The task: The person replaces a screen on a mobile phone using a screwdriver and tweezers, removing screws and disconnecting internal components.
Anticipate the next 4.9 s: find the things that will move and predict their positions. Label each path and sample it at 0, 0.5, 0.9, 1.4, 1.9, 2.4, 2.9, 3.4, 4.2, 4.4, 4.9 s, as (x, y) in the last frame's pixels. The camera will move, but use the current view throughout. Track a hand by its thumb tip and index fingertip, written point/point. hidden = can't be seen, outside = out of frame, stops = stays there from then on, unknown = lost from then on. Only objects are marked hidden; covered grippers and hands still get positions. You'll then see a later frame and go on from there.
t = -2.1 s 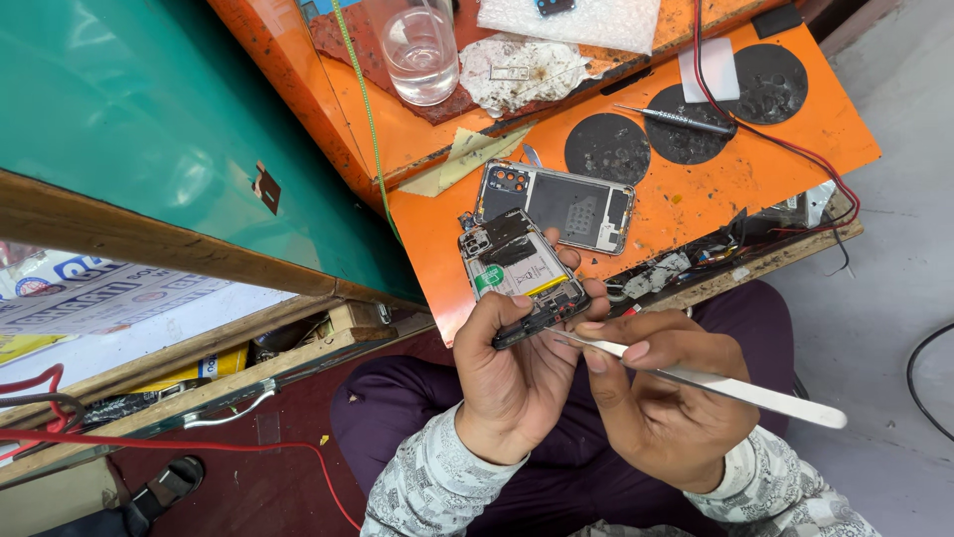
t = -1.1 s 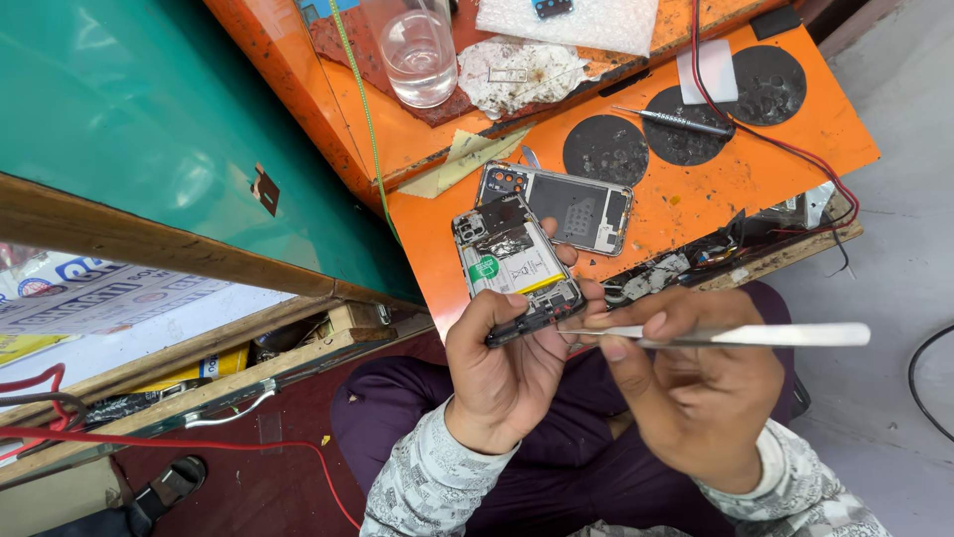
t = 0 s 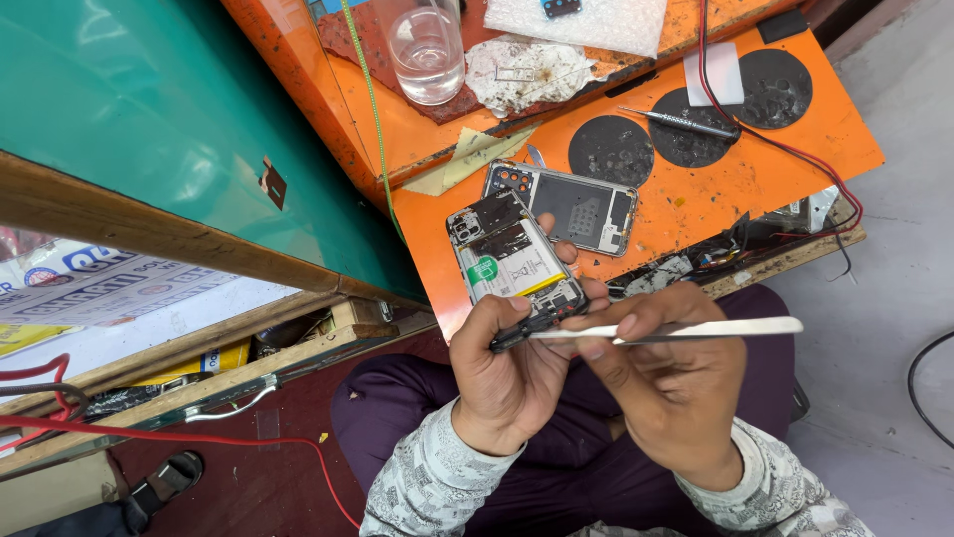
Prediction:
opened smartphone with exposed battery: (514, 264) (521, 268) (511, 262) (522, 270) (513, 276) (512, 273) (511, 266) (518, 275) (511, 271) (514, 278) (491, 278)
silver tweezers: (668, 331) (692, 375) (674, 329) (706, 354) (686, 369) (666, 362) (663, 314) (691, 365) (657, 317) (676, 343) (661, 391)
left hand: (516, 303)/(546, 222) (518, 307)/(552, 225) (516, 301)/(541, 220) (518, 295)/(560, 229) (509, 293)/(538, 236) (508, 299)/(540, 232) (509, 302)/(541, 224) (511, 301)/(551, 232) (511, 301)/(540, 230) (509, 298)/(540, 231) (510, 295)/(513, 239)
right hand: (597, 345)/(628, 327) (599, 354)/(642, 340) (596, 336)/(627, 320) (613, 350)/(645, 332) (603, 352)/(651, 329) (584, 348)/(615, 332) (592, 334)/(619, 311) (601, 353)/(641, 335) (593, 340)/(625, 317) (600, 350)/(636, 329) (578, 354)/(617, 351)

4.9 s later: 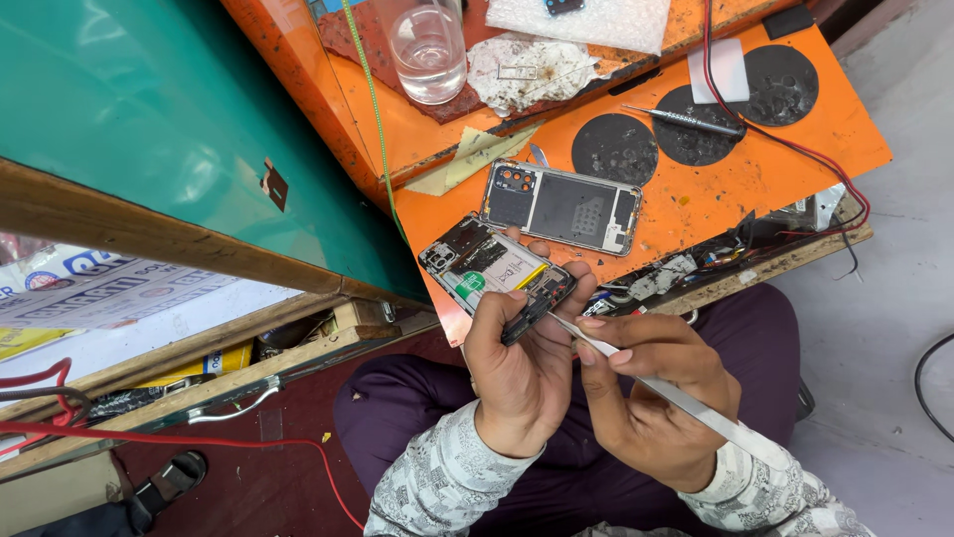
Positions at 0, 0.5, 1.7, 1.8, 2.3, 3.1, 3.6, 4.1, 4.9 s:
opened smartphone with exposed battery: (496, 274) (493, 272) (507, 271) (505, 271) (516, 263) (519, 278) (511, 284) (505, 288) (513, 281)
silver tweezers: (668, 389) (623, 397) (686, 365) (682, 374) (672, 329) (700, 338) (695, 394) (648, 422) (655, 305)
left hand: (515, 292)/(518, 235) (516, 294)/(515, 230) (517, 295)/(532, 227) (518, 295)/(528, 225) (523, 293)/(542, 222) (520, 291)/(546, 244) (519, 295)/(535, 247) (526, 298)/(547, 254) (516, 305)/(540, 235)
right hand: (584, 351)/(624, 349) (570, 349)/(604, 347) (601, 346)/(646, 334) (597, 345)/(641, 336) (600, 335)/(636, 319) (653, 333)/(669, 325) (617, 361)/(671, 356) (579, 374)/(617, 379) (631, 331)/(658, 304)

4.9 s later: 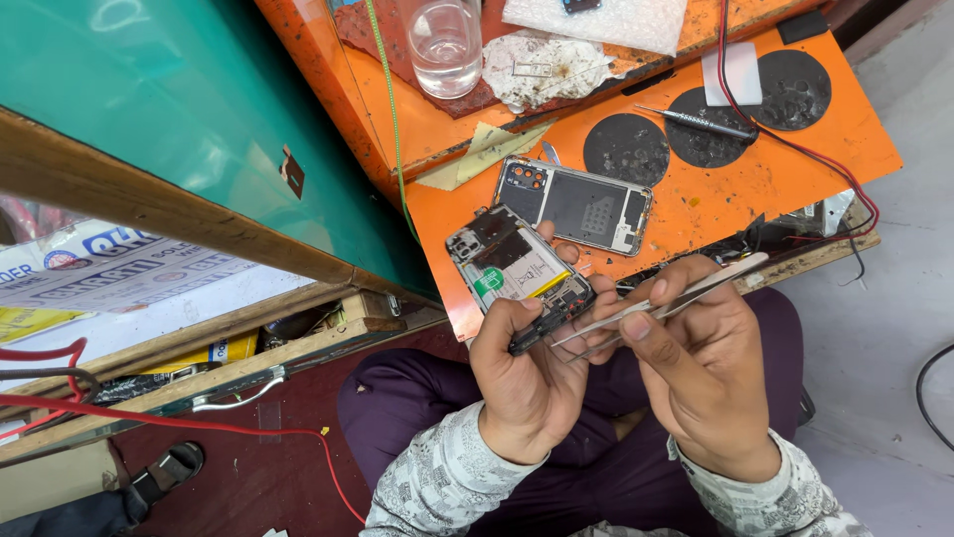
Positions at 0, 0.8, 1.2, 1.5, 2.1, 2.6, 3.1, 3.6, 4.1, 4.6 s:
opened smartphone with exposed battery: (519, 274) (513, 274) (518, 267) (525, 265) (523, 208) (526, 182) (534, 174) (540, 187) (545, 185) (547, 193)
silver tweezers: (659, 303) (653, 428) (680, 318) (660, 314) (692, 143) (671, 157) stops
metal precision screwdriver: (701, 124) (701, 124) (701, 124) (701, 124) (701, 124) (701, 124) (699, 122) (694, 204) (671, 206) (677, 209)
left hand: (522, 298)/(546, 230) (527, 301)/(541, 233) (527, 301)/(547, 222) (522, 295)/(561, 221) (580, 290)/(582, 205) (569, 252)/(560, 184) (570, 242)/(531, 166) (571, 235)/(513, 152) (570, 228)/(516, 141) (590, 234)/(584, 205)
right hand: (637, 324)/(664, 299) (598, 372)/(635, 376) (629, 332)/(662, 310) (650, 330)/(664, 301) (697, 174)/(724, 147) (771, 447)/(775, 428) (727, 137)/(732, 117) (709, 188)/(722, 182) (683, 192)/(700, 184) (698, 193)/(713, 191)

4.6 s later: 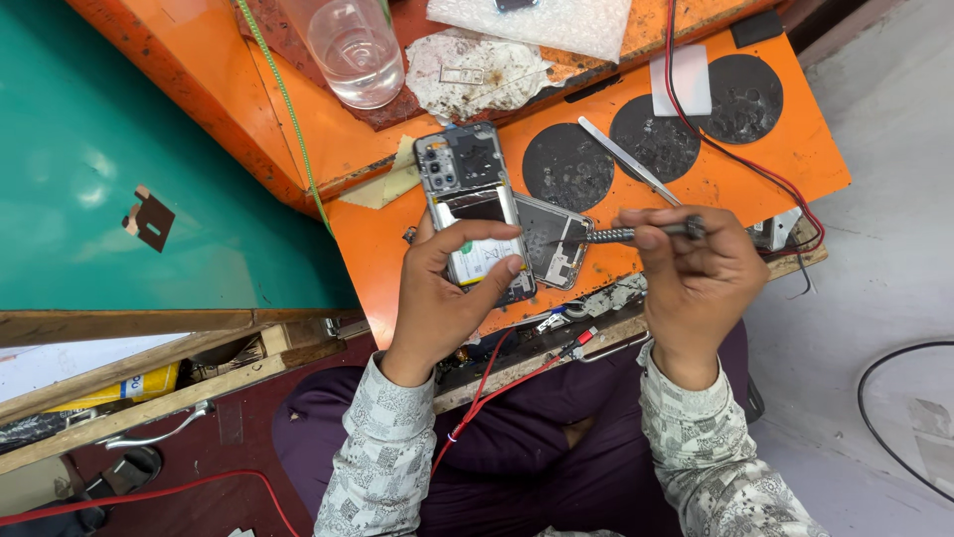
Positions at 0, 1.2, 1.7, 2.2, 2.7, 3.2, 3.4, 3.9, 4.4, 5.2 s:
opened smartphone with exposed battery: (474, 219) (500, 231) (497, 229) (494, 225) (480, 209) (474, 205) (473, 205) (476, 205) (480, 209) (487, 210)
metal precision screwdriver: (626, 234) (636, 258) (629, 269) (632, 257) (617, 275) (603, 283) (599, 285) (583, 291) (592, 274) (587, 294)
left hand: (522, 266)/(515, 234) (535, 283)/(533, 266) (534, 280)/(531, 265) (541, 281)/(514, 239) (509, 271)/(494, 191) (515, 270)/(484, 182) (514, 267)/(484, 180) (512, 269)/(493, 186) (515, 269)/(493, 186) (520, 271)/(499, 188)
right hand: (643, 226)/(662, 221) (671, 255)/(678, 243) (592, 273)/(599, 251) (619, 259)/(604, 247) (584, 277)/(578, 260) (566, 283)/(559, 271) (562, 287)/(554, 274) (547, 293)/(544, 270) (559, 279)/(641, 253) (590, 302)/(627, 287)

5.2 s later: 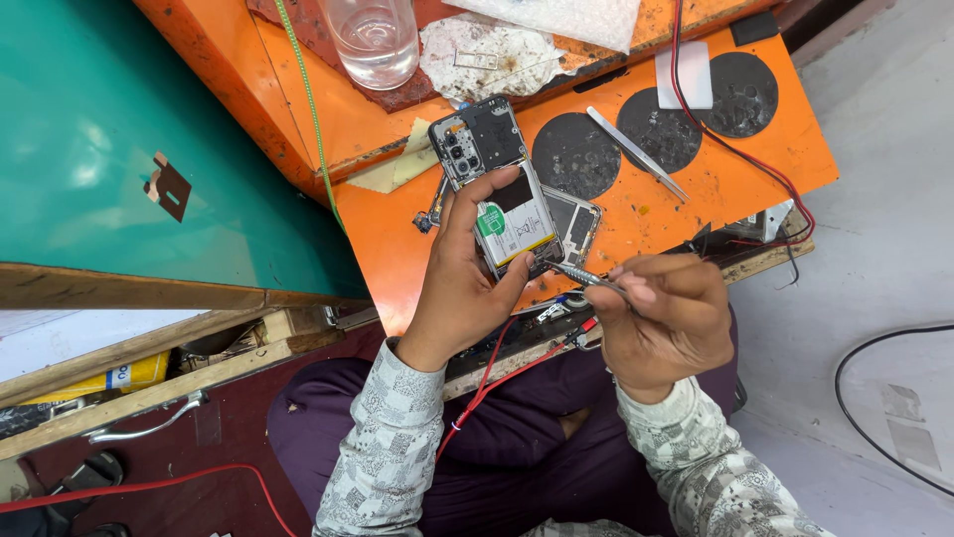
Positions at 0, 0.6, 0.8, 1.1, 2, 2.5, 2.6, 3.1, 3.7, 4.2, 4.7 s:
opened smartphone with exposed battery: (496, 194) (496, 189) (472, 179) (430, 181) (508, 206) (502, 202) (501, 201) (485, 199) stops
metal precision screwdriver: (593, 280) (597, 275) (678, 256) (611, 226) (641, 239) (642, 258) (642, 258) (618, 263) (596, 273) (602, 261) (590, 265)
left hand: (527, 256)/(510, 171) (527, 255)/(508, 170) (503, 240)/(479, 171) (464, 224)/(437, 180) (552, 283)/(550, 256) (544, 275)/(542, 258) (547, 274)/(544, 252) (499, 254)/(518, 188) (500, 257)/(521, 191) (494, 257)/(521, 191) (495, 249)/(517, 189)
right hand: (601, 285)/(639, 270) (587, 297)/(643, 273) (656, 257)/(735, 240) (606, 231)/(654, 194) (668, 232)/(722, 195) (661, 252)/(733, 236) (660, 253)/(732, 239) (621, 265)/(688, 241) (590, 278)/(620, 256) (619, 279)/(664, 258) (603, 280)/(638, 261)

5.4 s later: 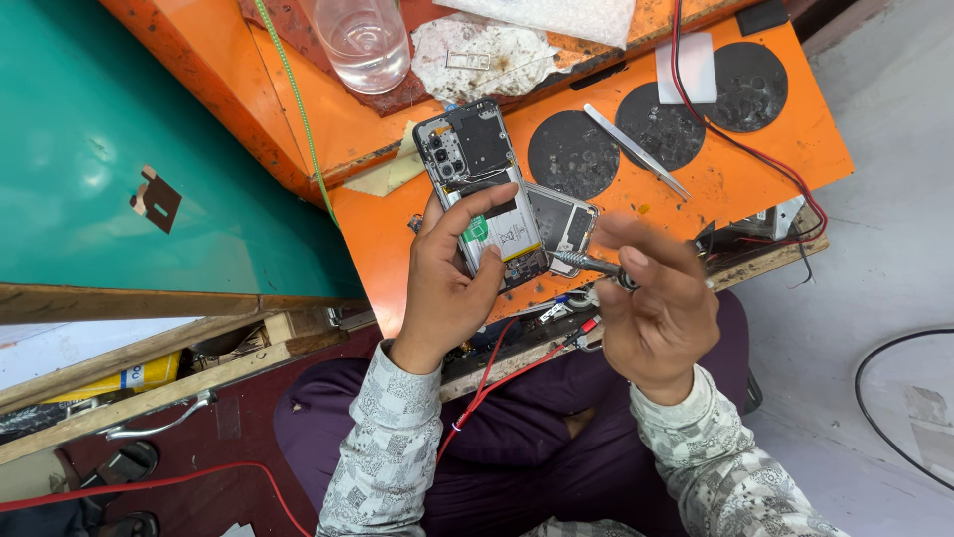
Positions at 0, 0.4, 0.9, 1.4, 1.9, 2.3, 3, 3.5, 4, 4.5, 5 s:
opened smartphone with exposed battery: (480, 200) (480, 200) (456, 194) (487, 204) (494, 206) (495, 207) (478, 207) stops
metal precision screwdriver: (587, 263) (581, 271) (599, 215) (641, 234) (636, 238) (631, 247) (563, 289) (553, 296) (546, 304) (546, 315) (544, 322)
left hand: (493, 248)/(511, 188) (492, 245)/(511, 189) (475, 243)/(482, 195) (537, 262)/(534, 229) (539, 262)/(535, 244) (540, 264)/(536, 240) (474, 240)/(507, 195) (473, 242)/(505, 193) (474, 247)/(504, 193) (467, 247)/(504, 190) (474, 250)/(506, 194)
right hand: (592, 286)/(632, 269) (582, 279)/(620, 258) (603, 222)/(651, 198) (664, 228)/(733, 202) (658, 235)/(727, 209) (646, 251)/(723, 232) (560, 295)/(601, 270) (561, 310)/(585, 291) (548, 319)/(571, 304) (540, 333)/(567, 323) (527, 336)/(570, 328)

